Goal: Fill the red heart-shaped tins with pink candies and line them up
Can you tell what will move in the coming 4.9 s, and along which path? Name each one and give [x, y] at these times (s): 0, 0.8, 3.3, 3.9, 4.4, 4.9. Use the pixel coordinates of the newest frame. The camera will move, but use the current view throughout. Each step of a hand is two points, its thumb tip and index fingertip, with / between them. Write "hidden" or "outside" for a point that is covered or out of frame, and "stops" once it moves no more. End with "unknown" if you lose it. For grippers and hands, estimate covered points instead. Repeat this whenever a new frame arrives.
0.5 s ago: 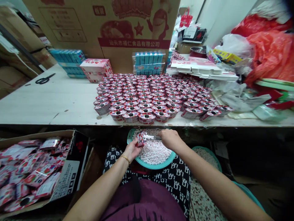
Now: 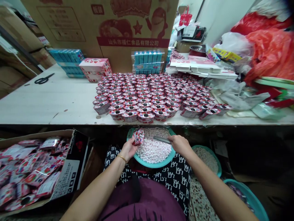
metal scoop: [163, 140] [149, 138] [152, 141] [158, 137] [160, 140] [157, 142]
red patterned candy tin: [138, 137] [99, 118] [101, 111] stops
left hand: [135, 137]/[136, 136] [94, 120]/[94, 117] unknown
right hand: [171, 141]/[169, 143] [154, 145]/[153, 141] [155, 144]/[153, 142] [165, 142]/[162, 139] [168, 143]/[165, 141] unknown

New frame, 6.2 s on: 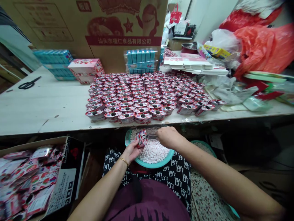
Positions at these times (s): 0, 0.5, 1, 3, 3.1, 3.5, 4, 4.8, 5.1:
metal scoop: [153, 135] [163, 141] [161, 146] [155, 145] [155, 145] [158, 138] [157, 140] [156, 145] [153, 140]
red patterned candy tin: [141, 138] [136, 139] [119, 138] [97, 120] stops
red patterned candy tin: hidden hidden hidden [83, 157] [94, 155] [135, 139] [142, 141] [136, 140] [135, 141]
left hand: [139, 141]/[139, 140] [133, 141]/[135, 141] [114, 142]/[115, 142] [85, 163]/[80, 152] [96, 160]/[92, 149] [135, 140]/[134, 139] [139, 140]/[140, 139] [133, 140]/[134, 140] [131, 141]/[133, 140]
right hand: [160, 137]/[160, 137] [169, 144]/[166, 142] [166, 149]/[164, 147] [158, 144]/[155, 143] [158, 144]/[155, 143] [167, 143]/[164, 141] [165, 140]/[161, 141] [159, 144]/[156, 143] [161, 143]/[157, 142]

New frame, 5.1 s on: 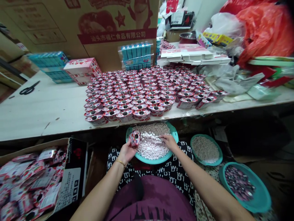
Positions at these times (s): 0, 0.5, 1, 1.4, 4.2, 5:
metal scoop: [153, 137] [153, 136] [158, 137] [161, 141] [155, 139] [156, 136]
red patterned candy tin: [135, 138] [140, 138] [139, 137] [131, 139] [76, 111] [76, 111]
right hand: [162, 139]/[158, 138] [164, 135]/[160, 136] [169, 136]/[163, 136] [170, 141]/[166, 141] [158, 141]/[155, 139] [165, 135]/[161, 135]

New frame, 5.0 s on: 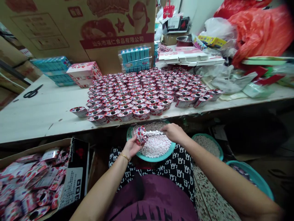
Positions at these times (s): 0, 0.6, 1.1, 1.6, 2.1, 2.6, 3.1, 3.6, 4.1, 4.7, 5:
metal scoop: [155, 133] [166, 135] [158, 139] [153, 132] [156, 134] [162, 135] [162, 141] [157, 140] [164, 143] [153, 139] [154, 137]
red patterned candy tin: [140, 136] [136, 134] [136, 135] [139, 135] [139, 135] [136, 135] [100, 139] [77, 120] [76, 117] stops
left hand: [137, 135]/[140, 133] [133, 135]/[134, 132] [133, 136]/[135, 132] [135, 135]/[138, 132] [135, 135]/[138, 133] [133, 135]/[134, 133] [99, 141]/[103, 137] [66, 119]/[72, 119] unknown
right hand: [164, 132]/[160, 132] [175, 134]/[171, 136] [161, 138]/[158, 138] [162, 131]/[158, 133] [165, 133]/[160, 134] [172, 135]/[166, 134] [171, 141]/[168, 141] [165, 142]/[162, 142] [172, 146]/[167, 145] [157, 140]/[155, 140] [160, 139]/[159, 139]

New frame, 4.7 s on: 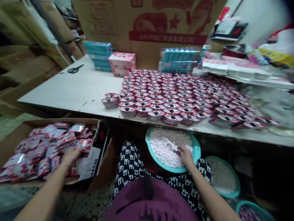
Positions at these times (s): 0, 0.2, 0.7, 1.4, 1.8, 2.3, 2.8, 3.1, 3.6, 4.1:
metal scoop: [174, 147] [175, 145] [187, 145] [182, 143] [185, 142] [181, 150] [178, 142] [180, 143] [184, 145] [187, 150]
red patterned candy tin: hidden [95, 139] [163, 138] [165, 139] [165, 138] [157, 137] [160, 138] [161, 140] stops
right hand: [178, 149]/[175, 148] [182, 150]/[180, 149] [199, 152]/[194, 150] [196, 147]/[191, 148] [198, 146]/[192, 147] [192, 154]/[186, 152] [189, 148]/[184, 146] [195, 147]/[187, 146] [199, 149]/[190, 147] [200, 154]/[193, 153]

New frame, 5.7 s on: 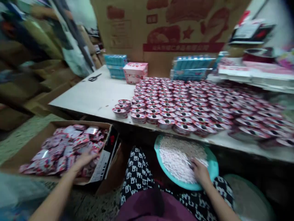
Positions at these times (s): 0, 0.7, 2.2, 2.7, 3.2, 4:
metal scoop: [190, 164] [196, 155] [192, 153] [197, 149] [191, 159] [201, 159]
red patterned candy tin: [94, 150] hidden [173, 146] [176, 148] [170, 147] [175, 149]
right hand: [192, 163]/[188, 161] [213, 164]/[205, 161] [206, 159]/[199, 156] [214, 157]/[207, 157] [203, 165]/[198, 162] [220, 167]/[209, 163]

